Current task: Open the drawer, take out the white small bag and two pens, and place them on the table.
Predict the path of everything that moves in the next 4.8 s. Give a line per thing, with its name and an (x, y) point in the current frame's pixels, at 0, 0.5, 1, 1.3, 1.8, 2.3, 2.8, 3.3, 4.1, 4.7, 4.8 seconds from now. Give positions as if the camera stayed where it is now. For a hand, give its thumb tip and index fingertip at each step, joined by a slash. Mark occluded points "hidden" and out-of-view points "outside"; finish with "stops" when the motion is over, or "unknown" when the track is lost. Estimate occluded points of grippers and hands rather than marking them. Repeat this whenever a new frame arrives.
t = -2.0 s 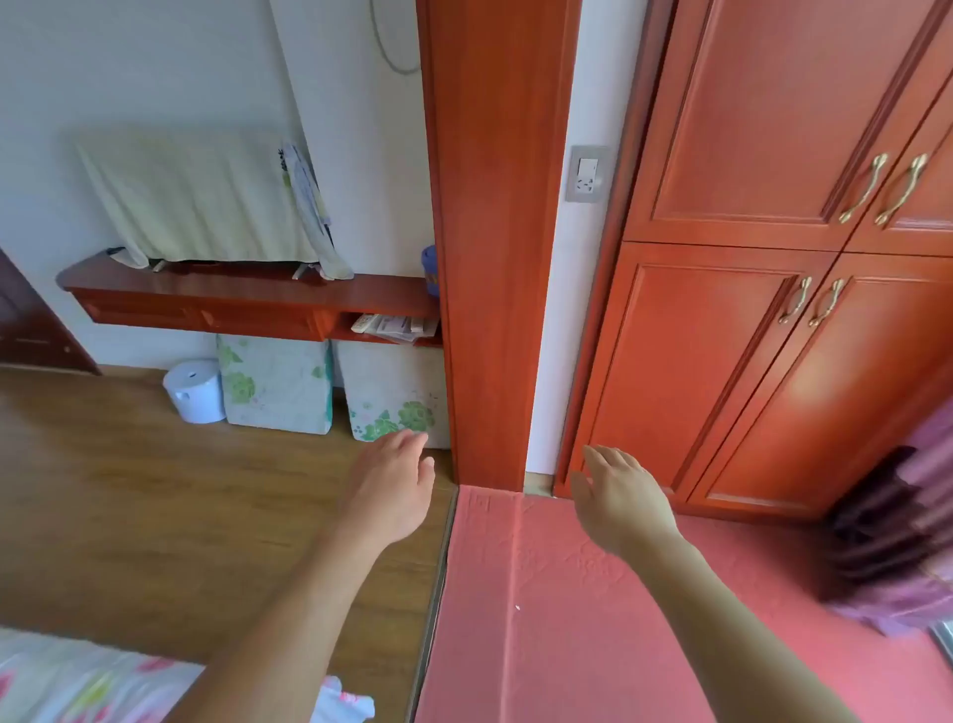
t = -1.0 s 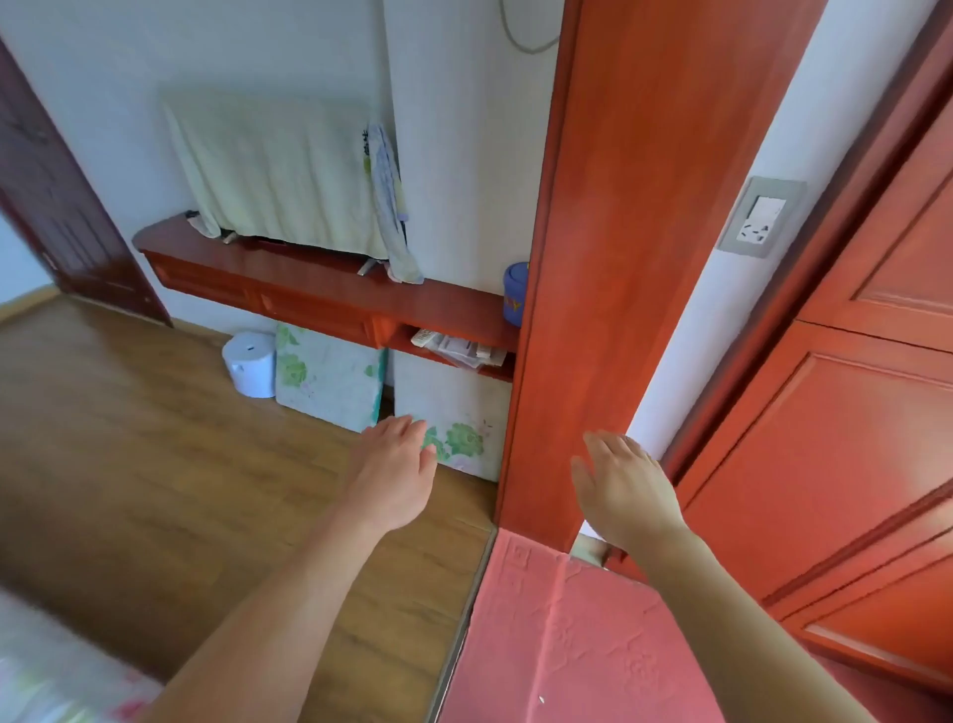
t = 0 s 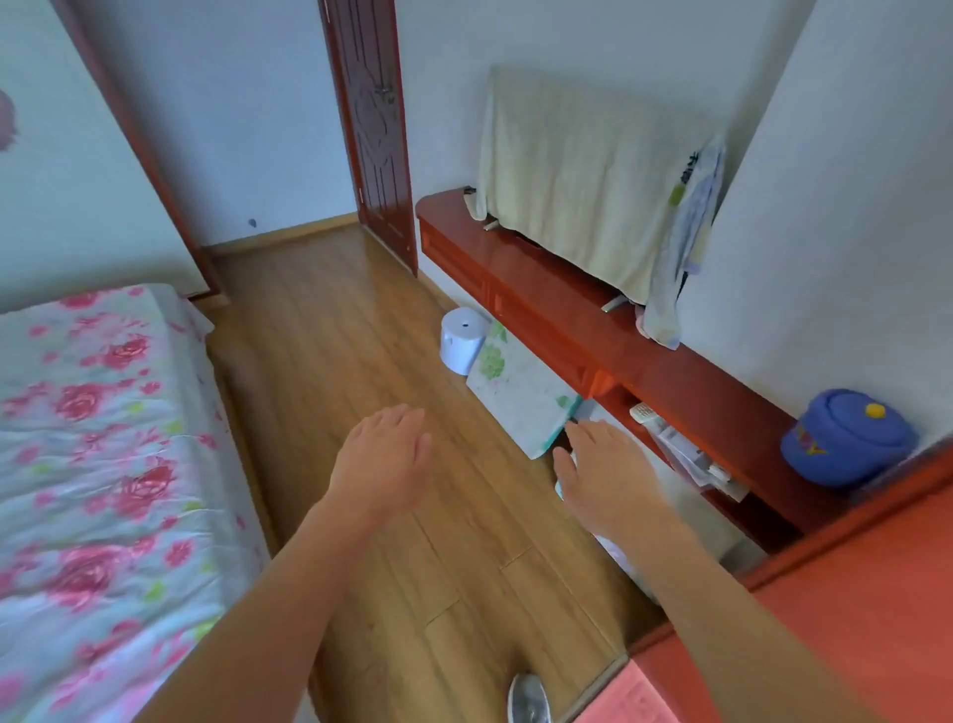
left hand: (422, 431)/(421, 427) (330, 354)/(333, 369) (260, 286)/(255, 281) (262, 248)/(258, 247) (253, 197)/(252, 200) (302, 163)/(305, 164) (368, 150)/(374, 151) (400, 157)/(410, 160) (424, 211)/(428, 208) (438, 257)/(430, 258) (443, 256)/(430, 263)
right hand: (564, 444)/(568, 443) (442, 337)/(448, 337) (368, 271)/(375, 269) (354, 235)/(361, 236) (329, 190)/(337, 191) (363, 160)/(372, 179) (415, 165)/(418, 174) (424, 173)/(432, 184) (442, 234)/(459, 247) (452, 272)/(464, 300) (454, 268)/(467, 302)

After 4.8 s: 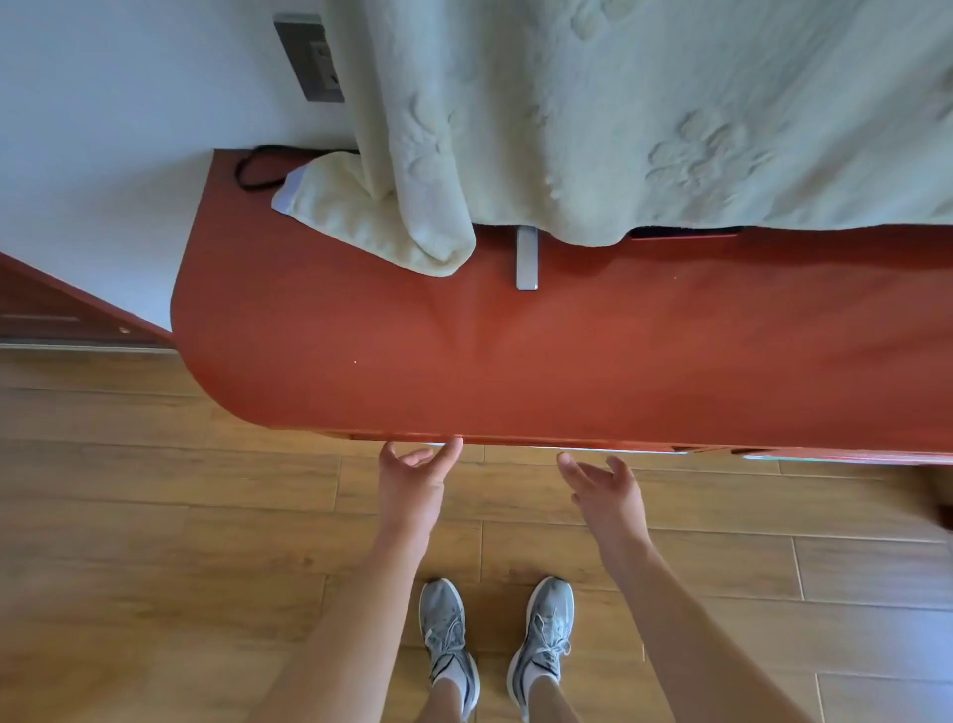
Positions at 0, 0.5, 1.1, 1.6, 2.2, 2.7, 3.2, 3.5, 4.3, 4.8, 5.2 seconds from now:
red wooden drawer: (509, 441) (510, 443) (522, 490) (526, 592) (520, 629) (506, 663) stops
small white pouch: hidden hidden (404, 467) (404, 467) (404, 467) (404, 467) (404, 467) (404, 467) (404, 467) (416, 497) (425, 500)
left hand: (464, 432)/(394, 439) (463, 443)/(426, 421) (460, 497)/(399, 474) (454, 604)/(381, 576) (453, 639)/(381, 602) (437, 679)/(363, 634) outside/(358, 667) (430, 617)/(386, 530) (416, 491)/(393, 453) (398, 516)/(398, 461) (408, 511)/(400, 459)
right hand: (555, 448)/(604, 456) (563, 449)/(591, 444) (566, 506)/(602, 495) (569, 605)/(611, 585) (572, 643)/(618, 618) (567, 693)/(631, 651) outside/(614, 705) (559, 621)/(587, 554) (526, 423)/(531, 370) stops

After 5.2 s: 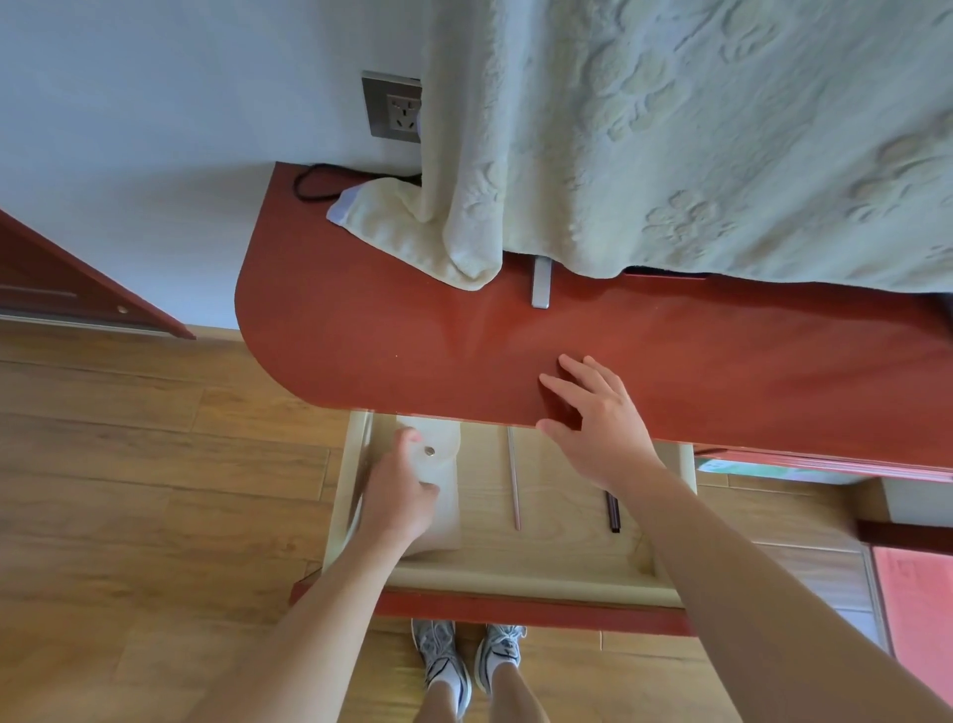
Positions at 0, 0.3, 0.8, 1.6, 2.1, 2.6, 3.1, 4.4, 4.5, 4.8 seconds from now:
small white pouch: (435, 480) (441, 486) (443, 508) (463, 403) (484, 357) (482, 355) (490, 338) stops
left hand: (425, 487)/(421, 442) (436, 482)/(415, 434) (446, 506)/(410, 451) (466, 407)/(438, 349) (486, 358)/(459, 307) (493, 402)/(488, 337) (501, 382)/(494, 321) (538, 486)/(528, 438) (540, 489)/(523, 443) (534, 481)/(522, 451)
right hand: (540, 415)/(543, 371) (540, 416)/(543, 370) (542, 413)/(560, 355) (541, 412)/(558, 355) (540, 410)/(559, 352) (540, 410)/(559, 352) (541, 410)/(558, 352) (597, 477)/(613, 435) (602, 488)/(615, 452) (601, 489)/(615, 471)

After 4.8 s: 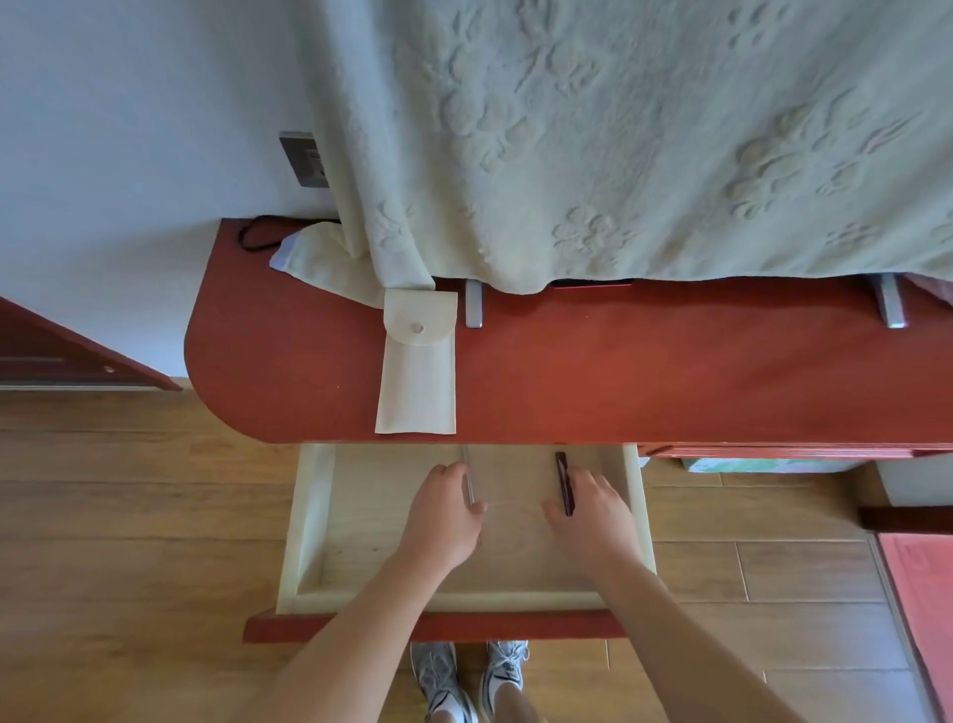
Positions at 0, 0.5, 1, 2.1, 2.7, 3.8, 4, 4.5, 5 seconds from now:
thin white pen: (469, 484) (471, 484) (473, 481) (464, 477) (507, 369) (514, 355) (514, 355) (517, 356) (516, 370)
black pen: (564, 484) (568, 477) (567, 478) (554, 518) (577, 375) (568, 350) (567, 351) (566, 355) (565, 366)
left hand: (484, 496)/(472, 467) (480, 496)/(472, 465) (464, 501)/(476, 471) (451, 514)/(469, 477) (500, 397)/(512, 372) (516, 374)/(513, 343) (518, 375)/(513, 344) (524, 375)/(509, 340) (509, 417)/(480, 371)
right hand: (548, 497)/(564, 478) (563, 499)/(569, 467) (568, 497)/(560, 477) (560, 525)/(557, 514) (575, 398)/(576, 373) (562, 371)/(570, 349) (560, 370)/(571, 348) (566, 376)/(583, 351) (564, 416)/(591, 374)

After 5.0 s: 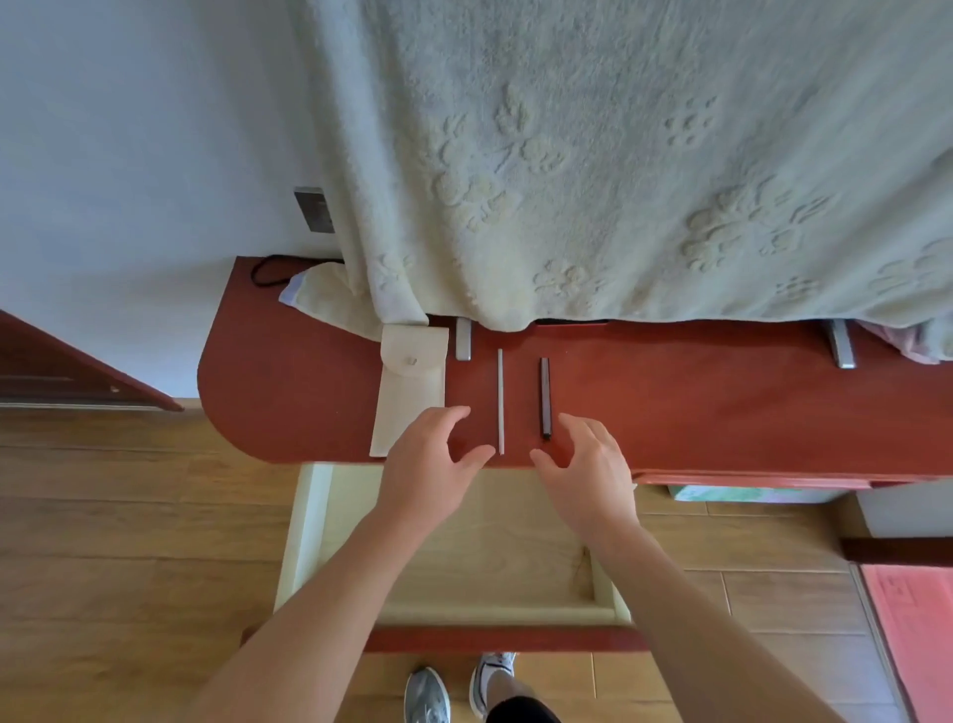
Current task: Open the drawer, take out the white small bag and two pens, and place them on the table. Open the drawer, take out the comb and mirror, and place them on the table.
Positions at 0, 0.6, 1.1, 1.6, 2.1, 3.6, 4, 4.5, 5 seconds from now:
red wooden drawer: (469, 639) (469, 639) (456, 620) (456, 594) (458, 541) (463, 472) stops
left hand: (490, 444)/(466, 402) (406, 628)/(400, 567) (380, 653)/(379, 613) (382, 614)/(383, 578) (391, 550)/(378, 502) (390, 466)/(357, 454) (390, 468)/(358, 457) (387, 496)/(362, 442) (358, 506)/(346, 444)
right hand: (540, 444)/(566, 406) (504, 622)/(520, 569) (516, 645)/(521, 617) (517, 607)/(519, 585) (514, 545)/(525, 503) (528, 471)/(550, 459) (528, 474)/(550, 461) (517, 491)/(542, 453) (520, 519)/(552, 459)

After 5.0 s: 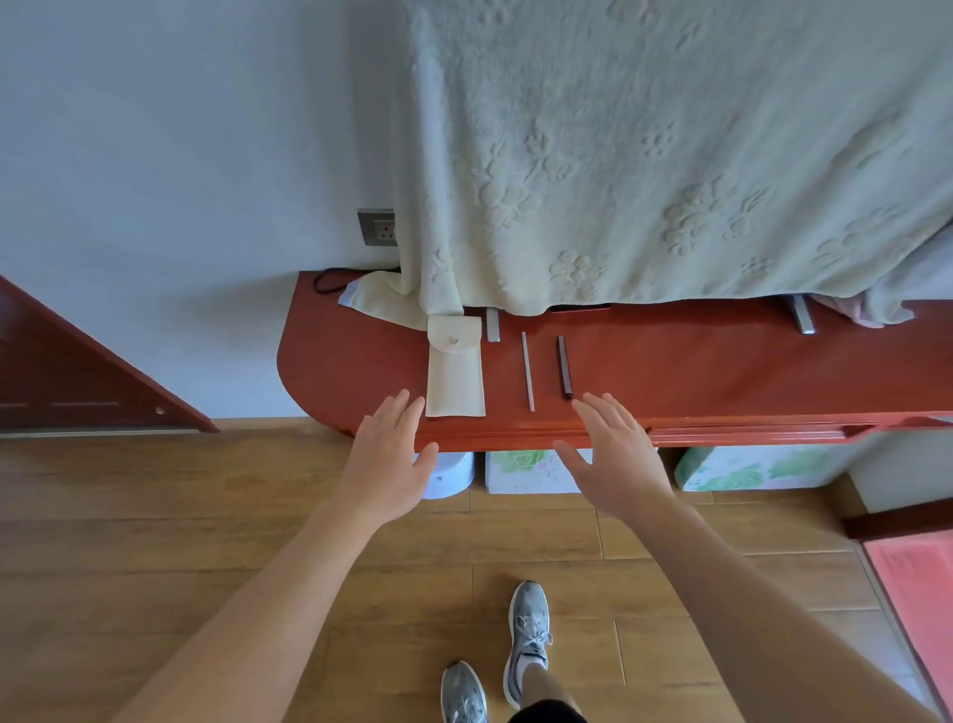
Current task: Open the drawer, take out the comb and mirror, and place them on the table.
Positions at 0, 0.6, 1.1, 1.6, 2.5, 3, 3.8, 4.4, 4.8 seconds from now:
left hand: (431, 435)/(417, 392) (465, 454)/(452, 422) (615, 507)/(574, 445) (720, 422)/(678, 370) (894, 381)/(830, 329) (826, 434)/(773, 404) (731, 443)/(660, 444) (719, 442)/(665, 438) (719, 447)/(658, 447)
right hand: (559, 435)/(578, 394) (613, 456)/(616, 410) (775, 523)/(754, 462) (845, 440)/(828, 387) outside (890, 436)/(872, 404) (770, 452)/(779, 446) (764, 439)/(773, 441) (766, 443)/(776, 448)

